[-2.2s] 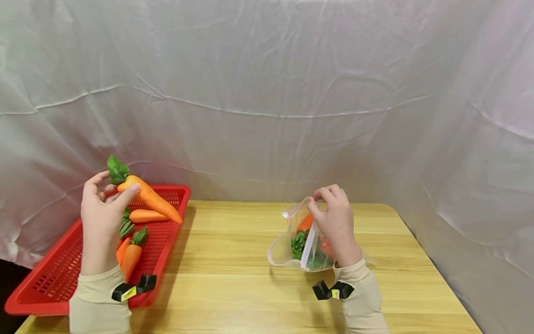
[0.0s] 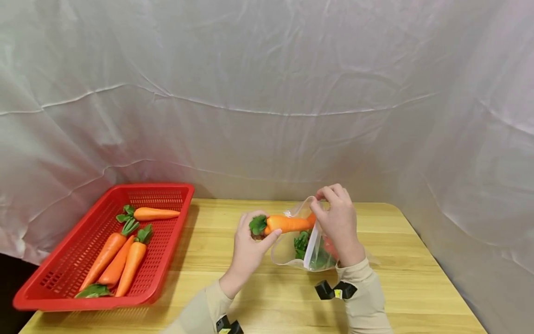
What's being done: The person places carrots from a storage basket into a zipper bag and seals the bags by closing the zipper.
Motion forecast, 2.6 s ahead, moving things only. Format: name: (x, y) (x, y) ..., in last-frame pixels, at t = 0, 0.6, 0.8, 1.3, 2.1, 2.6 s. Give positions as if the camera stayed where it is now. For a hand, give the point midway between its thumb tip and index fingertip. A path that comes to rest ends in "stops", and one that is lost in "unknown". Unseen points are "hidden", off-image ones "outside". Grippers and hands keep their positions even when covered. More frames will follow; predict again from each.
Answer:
orange carrot with broad green leaves: (285, 224) (298, 224) (301, 223) (309, 220) stops
left hand: (278, 223) (288, 232) (291, 232) (301, 235) (275, 235) (239, 229)

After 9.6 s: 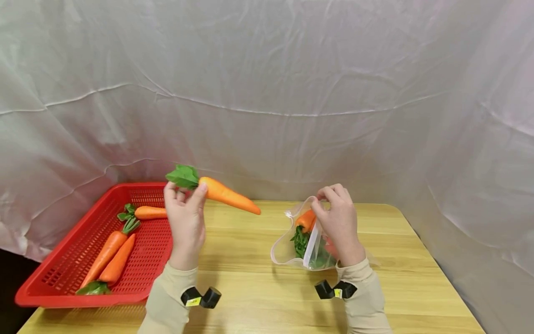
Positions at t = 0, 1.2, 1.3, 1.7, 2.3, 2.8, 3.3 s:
orange carrot with broad green leaves: hidden (301, 238) (300, 243) (296, 228) (307, 219) hidden hidden

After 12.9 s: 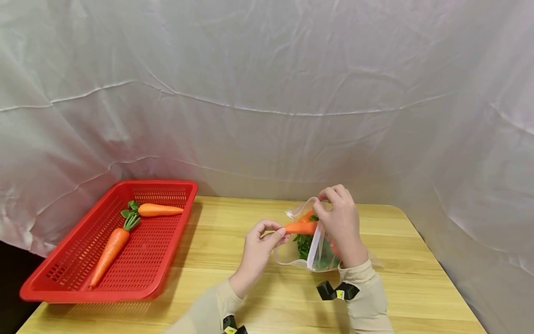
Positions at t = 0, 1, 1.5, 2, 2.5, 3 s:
slender orange carrot with green leaves: (309, 228) (313, 232) (315, 228) (316, 229) (313, 249) (313, 249)
left hand: (285, 229) (298, 239) (298, 230) (298, 229) (287, 230) unknown

